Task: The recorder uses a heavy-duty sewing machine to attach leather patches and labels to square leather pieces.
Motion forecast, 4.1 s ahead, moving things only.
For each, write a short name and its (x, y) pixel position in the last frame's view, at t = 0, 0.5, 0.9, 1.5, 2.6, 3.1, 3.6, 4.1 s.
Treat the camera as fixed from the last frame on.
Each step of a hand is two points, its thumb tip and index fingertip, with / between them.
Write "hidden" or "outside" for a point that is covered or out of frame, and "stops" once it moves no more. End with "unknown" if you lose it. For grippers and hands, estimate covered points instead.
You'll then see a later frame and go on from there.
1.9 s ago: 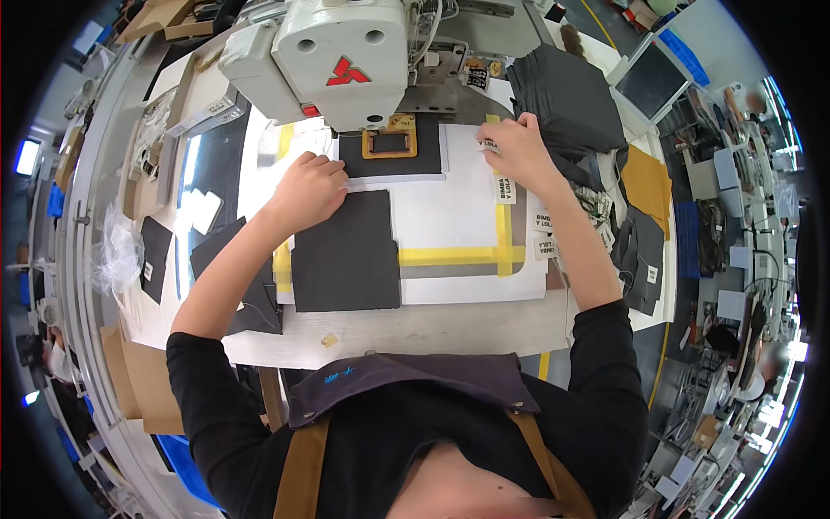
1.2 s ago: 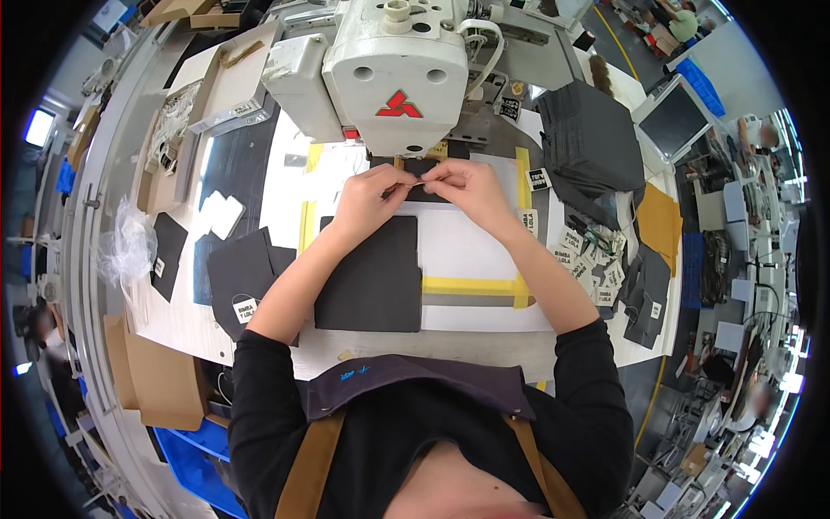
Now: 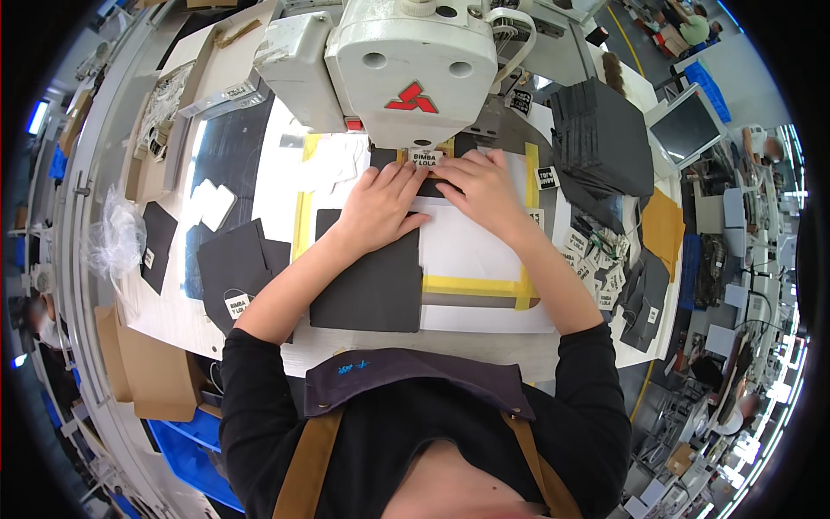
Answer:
black square leather piece: (427, 186) (422, 184) (411, 184) (414, 183) (416, 181) (417, 181) (416, 173) (412, 168)
left hand: (424, 213)/(420, 169) (419, 212)/(411, 165) (403, 203)/(393, 150) (404, 201)/(388, 149) (381, 182)/(390, 150) (377, 182)/(390, 151) (369, 172)/(382, 147) (367, 163)/(374, 149)
right hand: (443, 187)/(439, 170) (436, 200)/(429, 169) (427, 196)/(416, 167) (436, 200)/(421, 168) (440, 197)/(424, 167) (440, 199)/(423, 169) (440, 187)/(423, 160) (438, 181)/(425, 155)

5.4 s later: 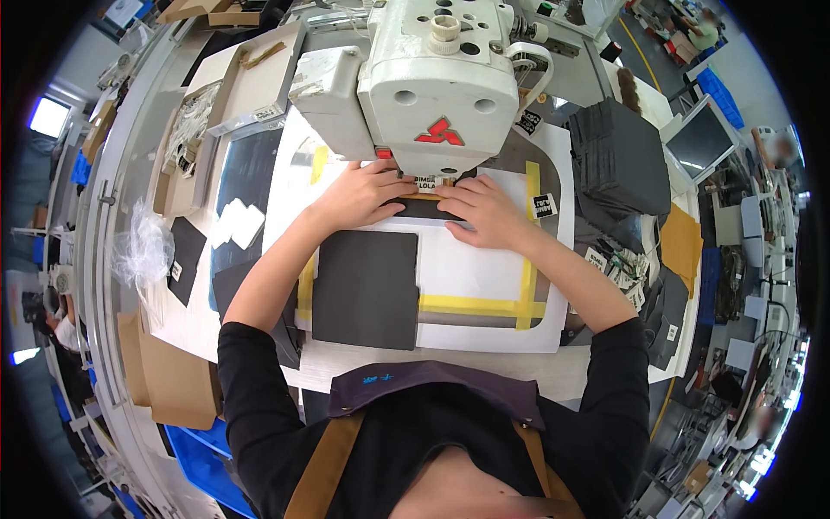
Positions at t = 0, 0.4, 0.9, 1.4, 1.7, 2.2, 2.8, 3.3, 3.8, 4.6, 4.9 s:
cream BIMBA Y LOLA label: (427, 184) (433, 186) (433, 187) (433, 186) (433, 187) (434, 182) (441, 183) stops
black square leather piece: (421, 206) (429, 211) (428, 210) (429, 208) (428, 210) (429, 201) (423, 192) (435, 204) (448, 205) stops
left hand: (396, 208)/(410, 189) (406, 205)/(427, 194) (407, 206)/(423, 193) (405, 205)/(425, 194) (404, 206)/(425, 195) (406, 195)/(422, 186) (403, 187)/(412, 176) (389, 208)/(395, 195) (404, 217)/(415, 209) (409, 204)/(410, 202) (415, 211)/(421, 208)
right hand: (451, 227)/(443, 208) (449, 230)/(449, 208) (450, 227)/(450, 207) (454, 227)/(459, 210) (453, 229)/(459, 212) (454, 218)/(465, 209) (451, 203)/(461, 196) (471, 216)/(478, 212) (479, 220)/(484, 215) (468, 221)/(481, 208) (466, 224)/(479, 210)

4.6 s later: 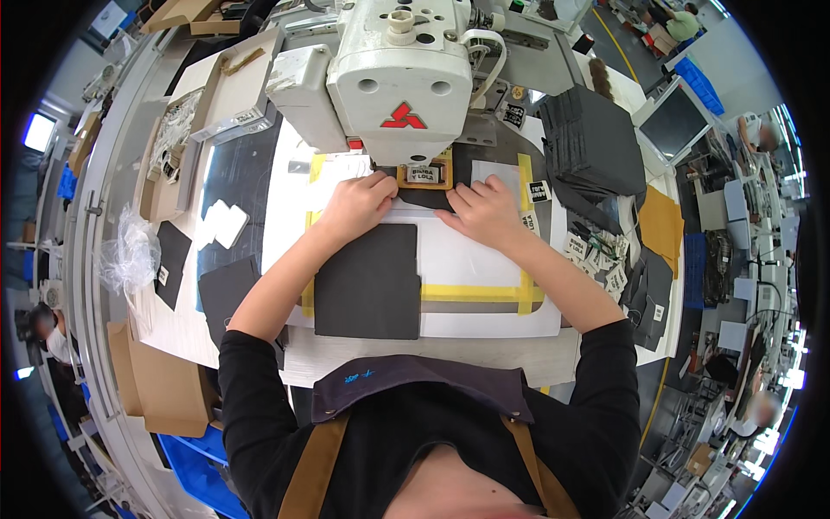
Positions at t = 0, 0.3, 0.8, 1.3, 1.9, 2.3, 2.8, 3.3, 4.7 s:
cream BIMBA Y LOLA label: (423, 174) (422, 176) (421, 185) (436, 267) (417, 284) (423, 283) (447, 280) (447, 281) (237, 332)
black square leather piece: (423, 195) (423, 196) (415, 180) (422, 251) (405, 267) (412, 273) (436, 274) (436, 274) (239, 307)
black thread snips: hidden hidden hidden (593, 241) (589, 238) (611, 211) (462, 212) (443, 215) (552, 213)
left hand: (386, 197)/(387, 195) (393, 203)/(398, 200) (398, 213)/(412, 207) (413, 298)/(423, 291) (413, 328)/(430, 320) (426, 333)/(440, 325) (461, 329)/(472, 321) (460, 330)/(471, 322) (189, 336)/(199, 332)
right hand: (445, 212)/(457, 198) (443, 215)/(455, 200) (462, 210)/(458, 204) (481, 287)/(473, 274) (592, 247)/(599, 234) (609, 214)/(610, 205) (470, 222)/(458, 196) (452, 220)/(447, 204) (554, 214)/(562, 198)

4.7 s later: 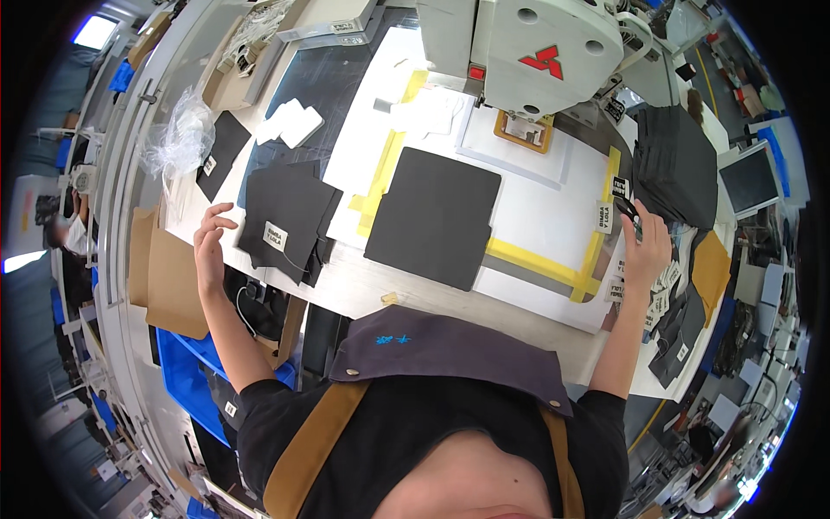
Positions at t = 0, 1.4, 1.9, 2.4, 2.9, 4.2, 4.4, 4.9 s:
white rectangular patch: hidden (423, 122) (502, 231) (498, 234) (497, 232) (424, 119) (401, 115) (502, 161)
left hand: (221, 232)/(233, 229) (423, 132)/(421, 122) (493, 226)/(501, 200) (491, 231)/(500, 202) (488, 229)/(498, 198) (413, 121)/(410, 119) (387, 105)/(383, 103) (484, 156)/(488, 153)
right hand: (626, 215)/(638, 203) (631, 227)/(638, 212) (538, 232)/(524, 221) (537, 230)/(524, 227) (521, 239)/(516, 229) (512, 229)/(523, 220) (513, 228)/(521, 219) (520, 199)/(525, 173)

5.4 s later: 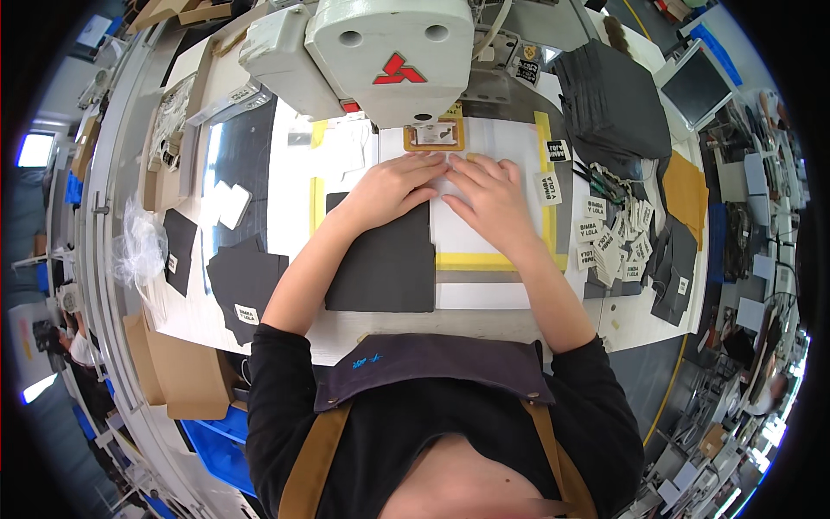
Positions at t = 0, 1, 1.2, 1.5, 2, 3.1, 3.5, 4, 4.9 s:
black square leather piece: (386, 259) (386, 259) (386, 259) (386, 259) (386, 259) (386, 259) (377, 254) (378, 254) (468, 187)
white rectangular patch: (444, 163) (436, 140) (437, 134) (434, 131) (435, 129) (433, 133) stops
left hand: (433, 190)/(443, 167) (443, 196)/(444, 169) (460, 196)/(448, 148) (467, 198)/(451, 136) (471, 202)/(450, 136) (433, 173)/(446, 144) (401, 209)/(407, 183) (401, 210)/(404, 193) (460, 255)/(487, 218)
right hand: (449, 199)/(452, 171) (439, 205)/(440, 168) (430, 201)/(435, 166) (427, 200)/(432, 162) (429, 201)/(434, 161) (446, 216)/(451, 181) (443, 242)/(438, 215) (441, 244)/(432, 220) (511, 207)/(511, 165)

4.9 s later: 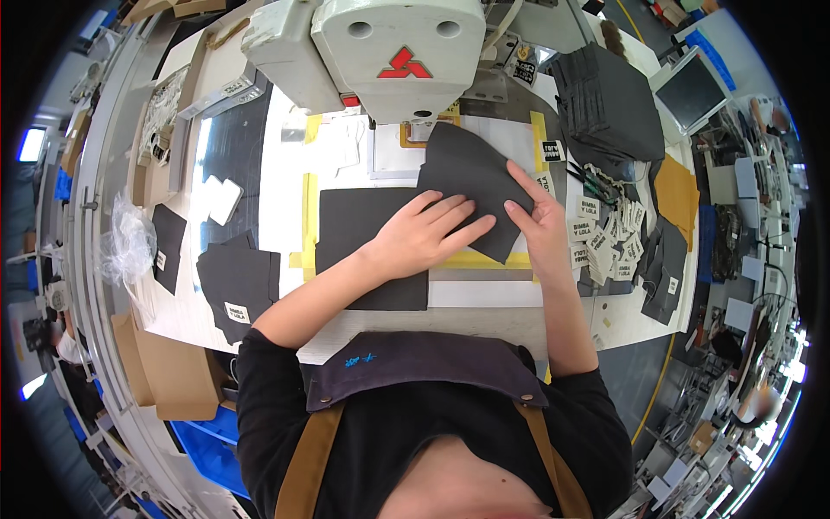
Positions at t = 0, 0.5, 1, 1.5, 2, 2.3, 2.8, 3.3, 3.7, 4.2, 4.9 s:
black square leather piece: (469, 184) (503, 195) (524, 183) (521, 182) (527, 174) (511, 180) (498, 177) (483, 155) (426, 150) stops
left hand: (454, 252)/(482, 216) (457, 250)/(478, 199) (470, 203)/(456, 131) (457, 195)/(454, 134) (475, 208)/(491, 187) (450, 204)/(461, 197) (439, 207)/(445, 201) (419, 185)/(430, 177) (380, 171)/(387, 160) (390, 178)/(392, 161) (388, 177)/(377, 169)
right hand: (505, 205)/(506, 163) (528, 215)/(540, 162) (551, 204)/(567, 153) (552, 202)/(566, 153) (555, 196)/(566, 154) (540, 205)/(556, 153) (536, 201)/(543, 153) (522, 173)/(528, 122) (480, 171)/(469, 141) (479, 178)/(470, 160) (477, 182)/(476, 171)

